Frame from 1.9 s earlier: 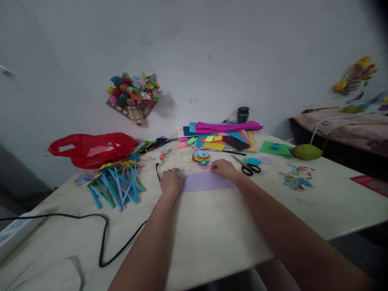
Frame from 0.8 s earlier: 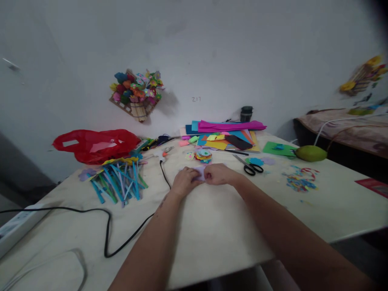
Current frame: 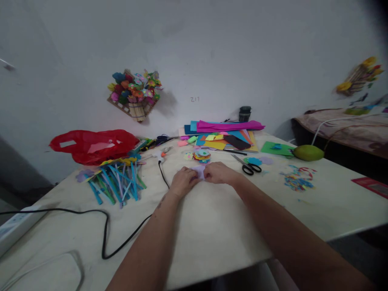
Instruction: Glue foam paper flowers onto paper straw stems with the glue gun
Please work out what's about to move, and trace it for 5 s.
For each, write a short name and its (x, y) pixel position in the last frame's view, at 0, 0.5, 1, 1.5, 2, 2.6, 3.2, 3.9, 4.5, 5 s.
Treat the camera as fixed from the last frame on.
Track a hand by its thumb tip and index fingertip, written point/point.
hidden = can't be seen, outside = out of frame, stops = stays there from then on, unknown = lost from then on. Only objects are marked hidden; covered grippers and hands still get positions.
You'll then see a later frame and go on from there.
left hand: (201, 180)/(199, 178) (200, 178)/(197, 178) (199, 178)/(196, 179) (198, 180)/(194, 181) (197, 180)/(193, 180) (192, 177)/(187, 179) (192, 181)/(188, 181) (190, 180)/(186, 182) (189, 182)/(181, 182) (189, 181)/(180, 168)
right hand: (208, 178)/(206, 179) (207, 179)/(206, 179) (205, 180)/(206, 179) (208, 179)/(208, 178) (205, 180)/(206, 179) (201, 180)/(204, 179) (202, 180)/(202, 179) (197, 181)/(201, 180) stops

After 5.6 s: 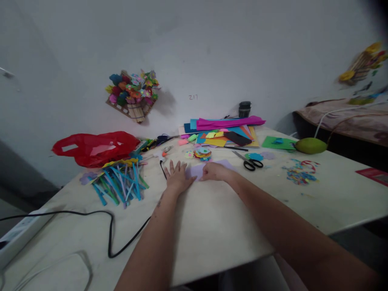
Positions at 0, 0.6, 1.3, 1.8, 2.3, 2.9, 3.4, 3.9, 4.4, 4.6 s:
right hand: (201, 180)/(205, 179) (201, 180)/(203, 181) (202, 180)/(208, 178) (209, 181)/(211, 178) (206, 179)/(209, 178) (206, 179)/(211, 179) (208, 179)/(211, 179) (207, 179)/(211, 179) (209, 178)/(212, 180) (211, 176)/(213, 180)

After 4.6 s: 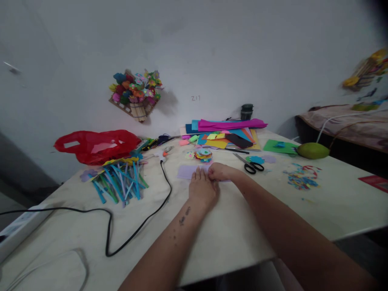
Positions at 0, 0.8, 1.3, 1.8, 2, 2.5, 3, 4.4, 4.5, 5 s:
left hand: (218, 182)/(208, 174) (214, 185)/(206, 188) (198, 178)/(189, 185) (205, 176)/(201, 167) (204, 176)/(200, 168) stops

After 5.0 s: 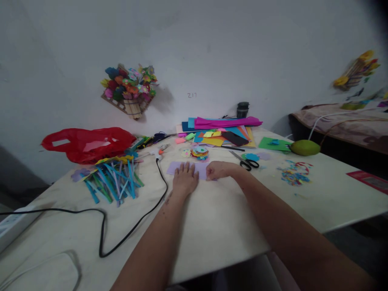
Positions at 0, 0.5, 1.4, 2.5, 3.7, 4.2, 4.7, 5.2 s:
lavender paper sheet: (199, 170) (198, 170) (198, 169) (194, 168) (191, 170) stops
right hand: (209, 181)/(209, 180) (207, 179)/(207, 180) (209, 180)/(212, 181) (209, 180)/(222, 177) (200, 168)/(202, 170) (201, 160)/(204, 163) (208, 177)/(209, 176) (214, 169)/(216, 170)

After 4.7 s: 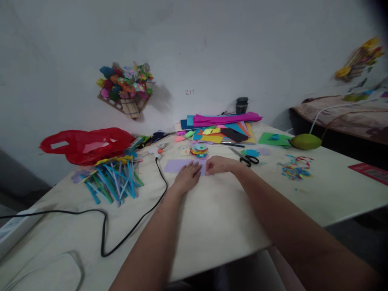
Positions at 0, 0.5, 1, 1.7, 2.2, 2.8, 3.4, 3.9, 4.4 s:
left hand: (200, 173)/(202, 165) (200, 172)/(202, 165) (200, 172)/(201, 163) (192, 171)/(185, 161) (194, 171)/(184, 162) (188, 170)/(181, 161) (183, 169)/(174, 161) (173, 168)/(169, 158) (192, 169)/(183, 161)
right hand: (208, 174)/(209, 173) (214, 166)/(216, 167) (226, 142)/(226, 141) (202, 174)/(199, 158) (206, 172)/(207, 150) (202, 174)/(206, 152) (195, 171)/(201, 151) (194, 172)/(201, 152) (197, 172)/(203, 153)

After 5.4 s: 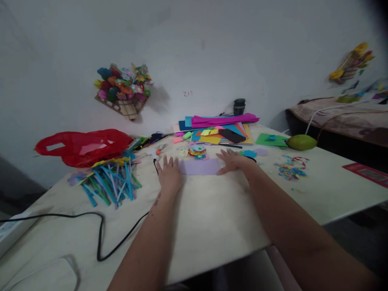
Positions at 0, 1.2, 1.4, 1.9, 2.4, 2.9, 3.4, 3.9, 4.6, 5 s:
left hand: (180, 168)/(178, 159) (197, 174)/(195, 167) (197, 174)/(195, 167) (197, 174)/(196, 167) (197, 174)/(196, 167) (193, 171)/(194, 165) (198, 173)/(199, 171) (198, 172)/(199, 174) stops
right hand: (219, 175)/(217, 154) (200, 165)/(199, 161) (200, 165)/(201, 164) (206, 162)/(205, 157) (209, 166)/(208, 164) (210, 174)/(207, 175) (211, 173)/(209, 174) (210, 174)/(209, 173) (206, 175)/(204, 172) (206, 172)/(204, 172)

